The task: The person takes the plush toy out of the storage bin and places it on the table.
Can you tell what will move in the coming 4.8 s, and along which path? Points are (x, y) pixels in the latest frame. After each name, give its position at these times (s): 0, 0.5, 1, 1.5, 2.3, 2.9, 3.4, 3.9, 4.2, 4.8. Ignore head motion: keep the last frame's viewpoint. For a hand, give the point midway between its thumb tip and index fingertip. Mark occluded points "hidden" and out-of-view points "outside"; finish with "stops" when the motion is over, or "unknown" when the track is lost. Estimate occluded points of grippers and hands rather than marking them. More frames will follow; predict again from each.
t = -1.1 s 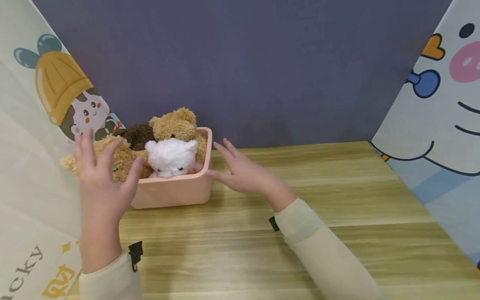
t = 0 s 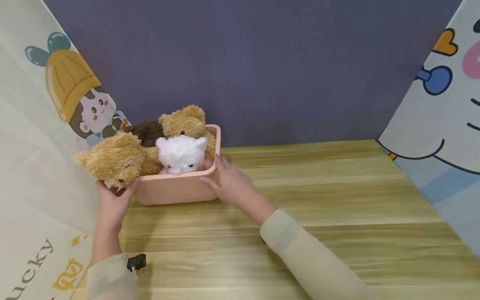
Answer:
pink plastic storage bin: (172, 175) (190, 174) (199, 173) stops
white plush bear: (182, 157) (203, 156) (210, 154) stops
tan teddy bear: (123, 159) (144, 158) (154, 156) stops
tan teddy bear: (188, 127) (206, 125) (214, 123) (213, 123) (205, 122) (201, 123) (210, 122) (214, 121) (213, 116) (213, 116)
left hand: (121, 175) (141, 177) (150, 175) stops
right hand: (209, 165) (232, 163) (239, 162) (239, 152) (205, 120) (202, 116) (232, 124) (231, 119) (215, 131) (208, 145)

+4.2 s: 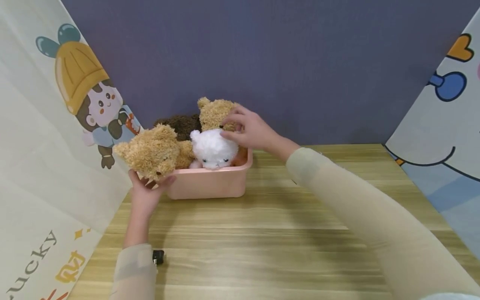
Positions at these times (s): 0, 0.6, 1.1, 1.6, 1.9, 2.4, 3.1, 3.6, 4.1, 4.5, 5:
white plush bear: (215, 152) (212, 152) (212, 150) (221, 146) (228, 140) (261, 116) (310, 94) (301, 122) (290, 142) (289, 148) (289, 145)
right hand: (221, 129) (213, 143) (214, 138) (228, 126) (245, 113) (293, 87) (347, 60) (323, 90) (298, 113) (293, 128) (298, 125)

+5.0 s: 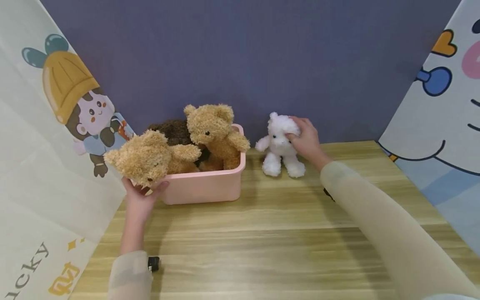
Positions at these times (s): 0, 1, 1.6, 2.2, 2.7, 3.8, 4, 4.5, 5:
right hand: (290, 125) (281, 121) (284, 114) (262, 99) (233, 94) (161, 122) (150, 128) (136, 142) (136, 151)

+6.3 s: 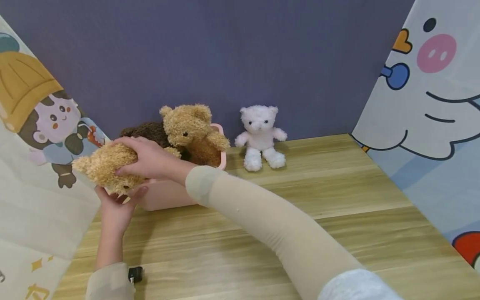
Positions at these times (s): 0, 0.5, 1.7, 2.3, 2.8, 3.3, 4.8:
tan teddy bear: (118, 167) (120, 166) (137, 143) (154, 133) (201, 129) (261, 126) (308, 139)
right hand: (110, 158) (115, 157) (146, 129) (190, 133) (256, 135) (316, 137) (329, 133)

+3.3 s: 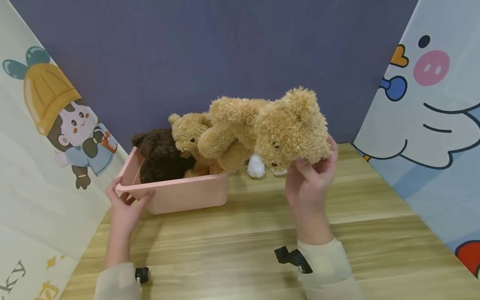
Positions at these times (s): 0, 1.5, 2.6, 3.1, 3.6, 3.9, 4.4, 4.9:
tan teddy bear: (264, 132) (309, 146) (311, 148) (309, 146) (314, 144) (319, 145) (319, 143) (313, 138)
right hand: (314, 142) (328, 140) (325, 139) (319, 132) (329, 129) (338, 132) (336, 129) (326, 117)

